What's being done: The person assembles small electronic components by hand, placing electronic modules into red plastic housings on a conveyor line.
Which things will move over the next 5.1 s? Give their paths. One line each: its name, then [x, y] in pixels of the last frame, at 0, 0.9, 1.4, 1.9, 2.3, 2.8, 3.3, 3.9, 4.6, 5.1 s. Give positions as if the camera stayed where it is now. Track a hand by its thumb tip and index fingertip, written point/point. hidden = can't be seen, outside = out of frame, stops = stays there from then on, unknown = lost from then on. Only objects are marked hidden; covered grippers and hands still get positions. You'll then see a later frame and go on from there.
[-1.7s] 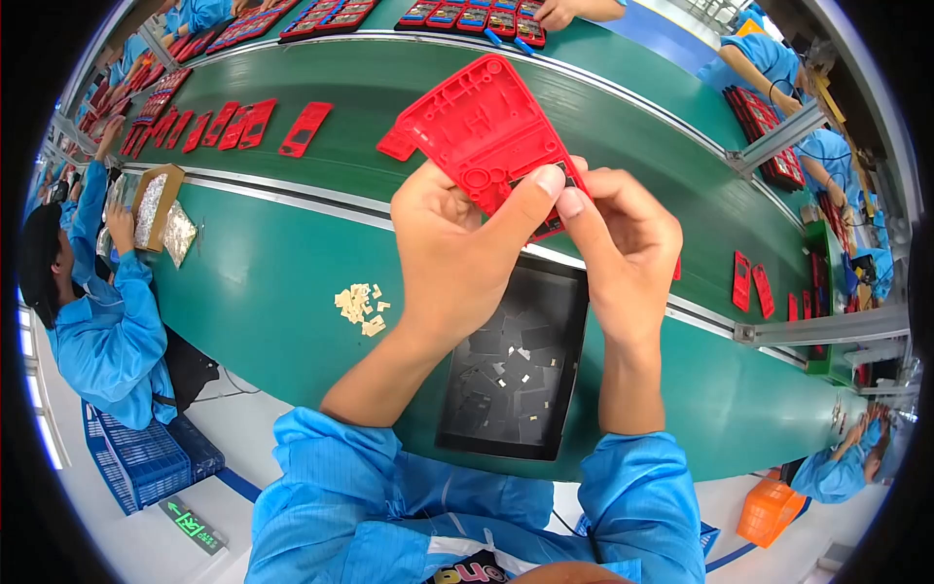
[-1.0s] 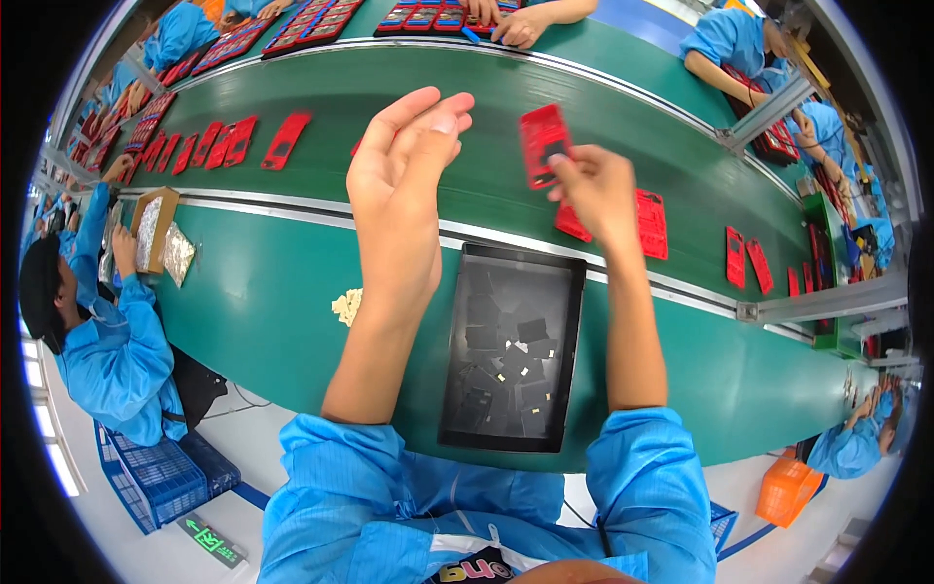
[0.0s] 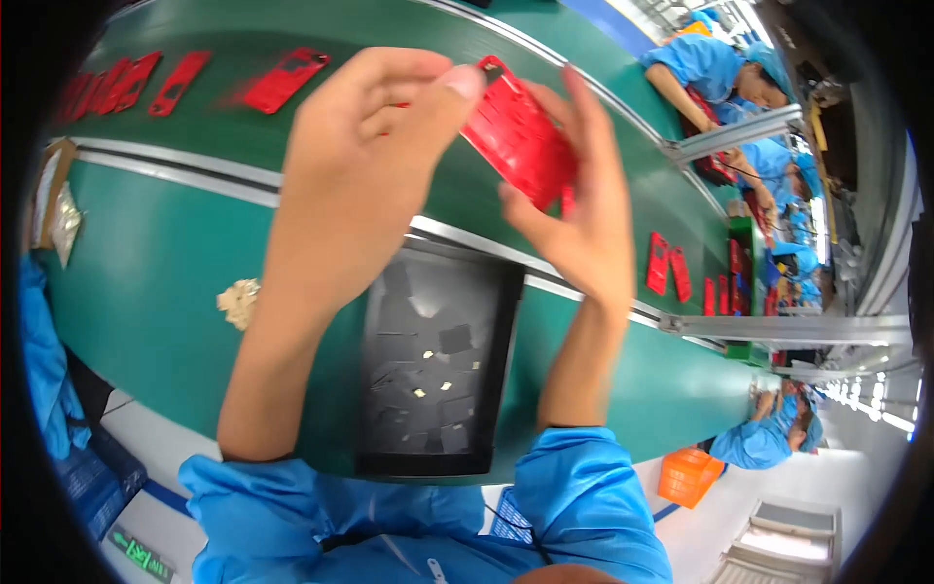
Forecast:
red plastic housing: [517, 134] [434, 97] [100, 201] [318, 99] [385, 120] [490, 102] [495, 98] [539, 106] [524, 107] [442, 101]
flat black electronic module: hidden hidden hidden hidden hidden [440, 359] [590, 197] [592, 157] [570, 169] [508, 184]
left hand: [461, 76]/[456, 71] [423, 85]/[438, 58] unknown
right hand: [516, 188]/[573, 74] [578, 207]/[583, 183] [288, 304]/[275, 278] [555, 171]/[562, 166] [467, 330]/[461, 305] [452, 353]/[453, 336] [602, 200]/[609, 156] [618, 170]/[629, 137] [573, 178]/[601, 148] [543, 177]/[557, 179]

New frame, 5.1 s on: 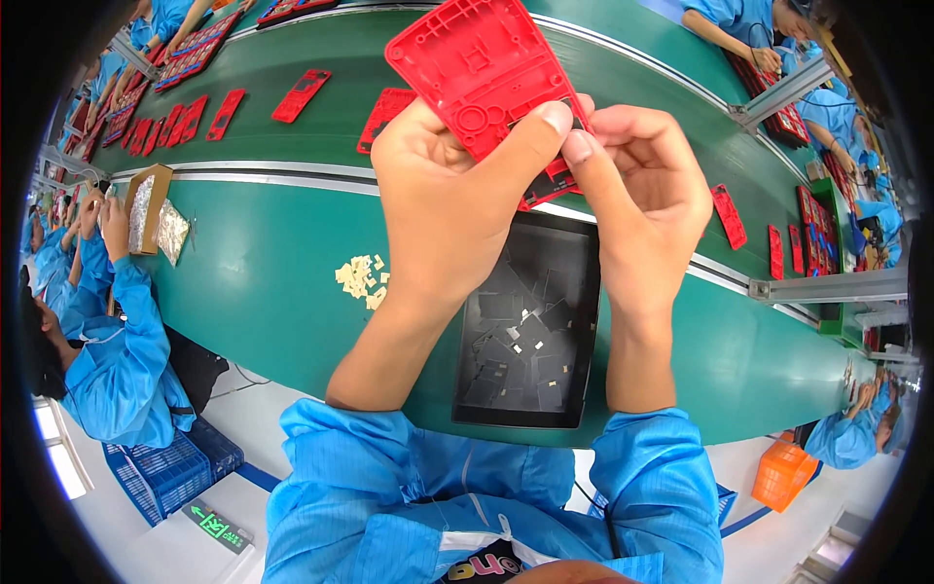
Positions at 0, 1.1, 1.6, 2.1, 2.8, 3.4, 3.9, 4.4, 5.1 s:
red plastic housing: [489, 91] [548, 162] stops
red plastic housing: hidden [594, 135] [543, 118] [510, 118] [498, 88] [523, 88] [482, 61] [558, 138] [570, 91]
flat black electronic module: [536, 131] hidden hidden [551, 169] stops
flat black electronic module: hidden hidden hidden [527, 293] [576, 242] [570, 119] [653, 116] [632, 102] [600, 126]
left hand: [557, 112]/[551, 85] [508, 84]/[501, 77] [544, 101]/[514, 85] [473, 62]/[514, 76] [485, 75]/[503, 59] [517, 79]/[523, 62] [469, 64]/[475, 63] [582, 149]/[581, 104] [561, 106]/[572, 75]
right hand: [574, 130]/[586, 131] [540, 160]/[573, 156] [551, 139]/[566, 126] [525, 306]/[526, 287] [576, 245]/[592, 236] [591, 143]/[593, 105] [660, 138]/[674, 105] [645, 121]/[651, 95] [632, 136]/[639, 111]

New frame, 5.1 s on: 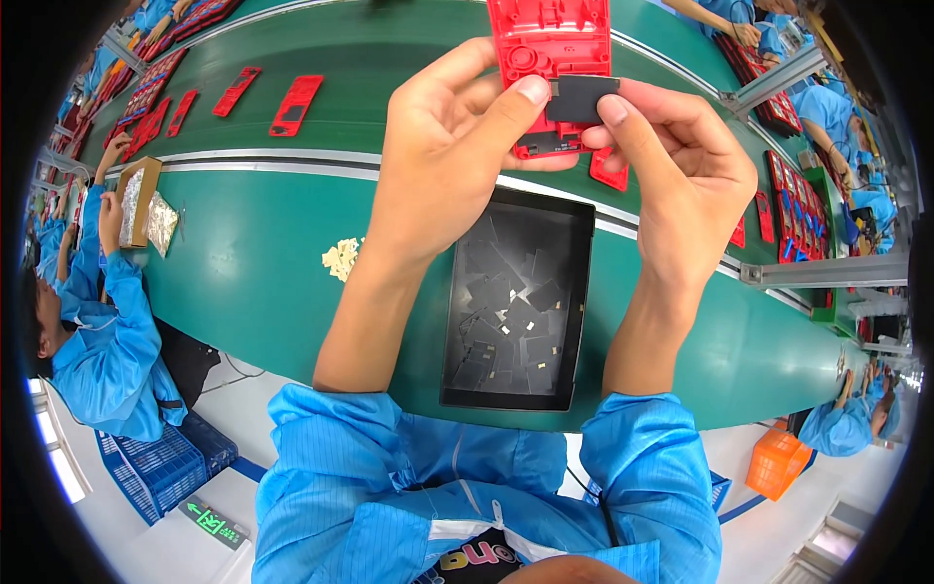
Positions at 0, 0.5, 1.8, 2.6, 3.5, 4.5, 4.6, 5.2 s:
red plastic housing: [552, 66] [527, 69] [531, 131] [515, 154] stops
red plastic housing: [609, 168] [609, 168] [609, 168] [581, 123] [466, 84] [523, 67] [538, 73] [602, 105]
flat black electronic module: [582, 99] [563, 90] [533, 138] [520, 145] [520, 145] hidden hidden hidden
flat black electronic module: hidden hidden hidden hidden [547, 248] [614, 92] [615, 95] [618, 118]
left hand: [542, 78]/[554, 50] [548, 82]/[551, 51] [391, 24]/[410, 18] [526, 75]/[504, 63] [451, 60]/[478, 44] [493, 58]/[507, 43] [501, 64]/[509, 43] [555, 94]/[551, 57]
right hand: [616, 109]/[622, 85] [578, 111]/[592, 83] [550, 137]/[555, 139] [574, 154]/[590, 84] [513, 264]/[517, 251] [629, 118]/[634, 79] [629, 118]/[634, 77] [627, 121]/[635, 94]

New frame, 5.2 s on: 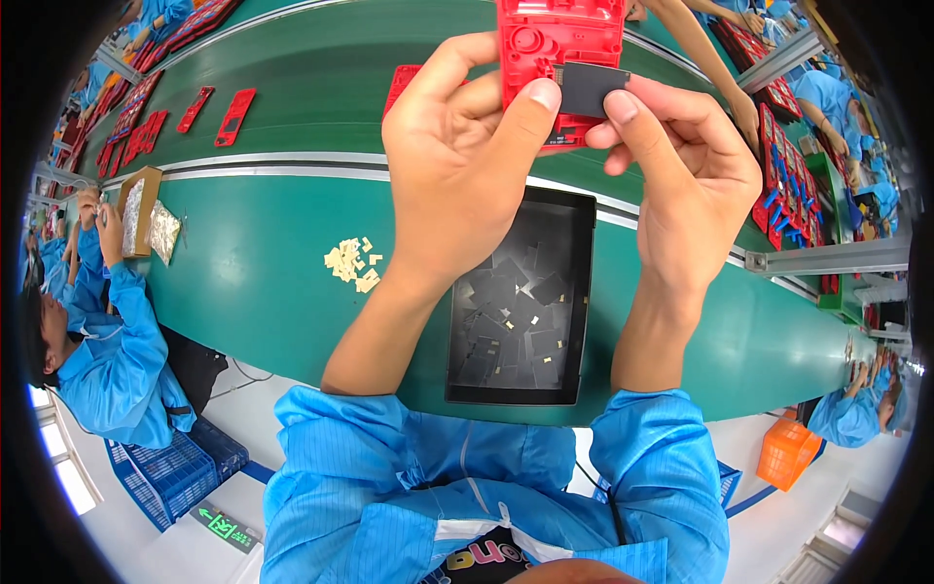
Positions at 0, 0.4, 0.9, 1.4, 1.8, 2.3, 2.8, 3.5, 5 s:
red plastic housing: [560, 66] [541, 60] [422, 74] [493, 69] [603, 110] [539, 138] [539, 138] [539, 138] hidden
red plastic housing: hidden hidden hidden hidden hidden [652, 145] [469, 70] [496, 62] [493, 75]
flat black electronic module: [593, 89] [570, 80] [507, 100] [527, 109] [612, 120] [543, 147] [543, 147] [543, 147] hidden
left hand: [544, 82]/[538, 46] [553, 83]/[541, 45] [545, 90]/[532, 41] [550, 102]/[545, 61] [505, 55]/[458, 32] [531, 60]/[517, 58] [440, 43]/[457, 42] [470, 54]/[493, 38] [480, 61]/[506, 34]
right hand: [619, 106]/[626, 79] [592, 109]/[608, 74] [576, 124]/[599, 83] [557, 133]/[569, 122] [607, 119]/[609, 128] [640, 155]/[676, 132] [535, 201]/[559, 199] [497, 259]/[488, 236] [584, 92]/[598, 42]

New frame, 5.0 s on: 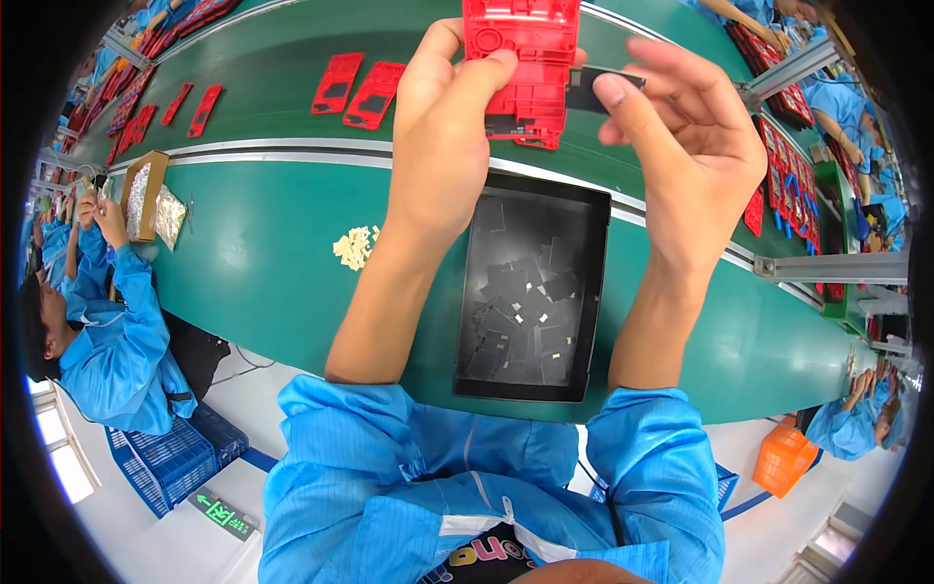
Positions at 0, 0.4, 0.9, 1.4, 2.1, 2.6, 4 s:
red plastic housing: [520, 66] [539, 65] [553, 64] [562, 73] [559, 76] [543, 74] [547, 64]
flat black electronic module: [601, 91] [579, 88] [602, 78] [600, 78] [595, 83] [578, 85] [576, 85]
left hand: [507, 51]/[533, 24] [509, 54]/[523, 24] [539, 61]/[535, 37] [554, 66]/[544, 37] [552, 66]/[540, 41] [546, 65]/[542, 32] [558, 94]/[554, 45]
right hand: [611, 89]/[628, 40] [612, 87]/[628, 39] [638, 82]/[683, 42] [635, 83]/[675, 56] [626, 90]/[660, 63] [601, 96]/[628, 76] [593, 90]/[582, 84]

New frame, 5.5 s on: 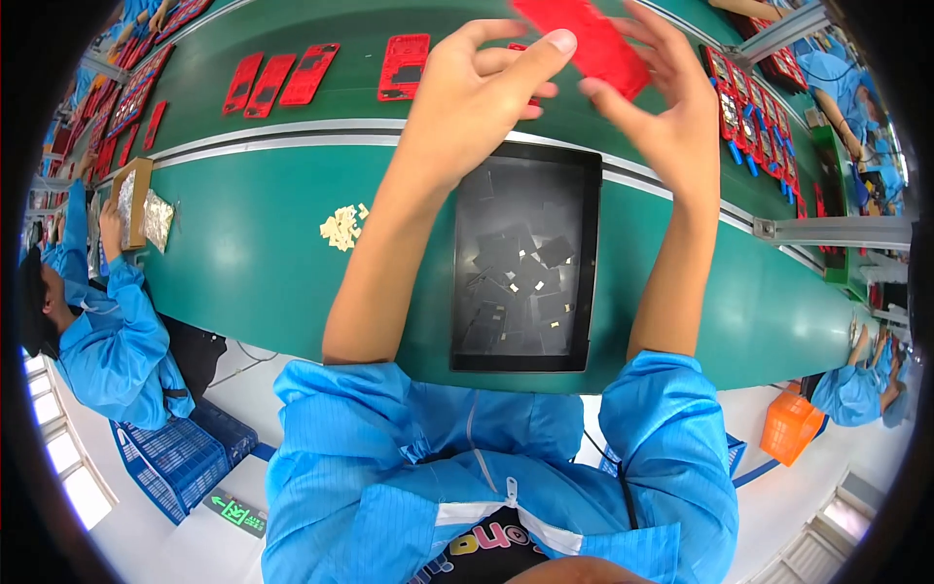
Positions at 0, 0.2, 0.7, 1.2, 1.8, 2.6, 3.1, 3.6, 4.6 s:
red plastic housing: [584, 41] [491, 40] [520, 52] [532, 51] [542, 41] [537, 30] [542, 32] [543, 31] [535, 34]
flat black electronic module: hidden hidden [488, 201] [597, 93] [605, 40] [598, 33] [581, 34] [584, 35] [576, 39]
left hand: [559, 36]/[535, 37] [475, 15]/[493, 12] [513, 12]/[529, 18] [531, 39]/[514, 10] [530, 48]/[513, 17] [525, 31]/outside [542, 39]/outside [543, 40]/outside [548, 42]/outside
right hand: [600, 74]/[631, 8] [590, 87]/[592, 65] [497, 205]/[502, 182] [597, 137]/[618, 99] [632, 32]/[646, 6] [644, 41]/[670, 7] [625, 40]/[645, 23] [620, 40]/[629, 12] [599, 50]/[613, 14]

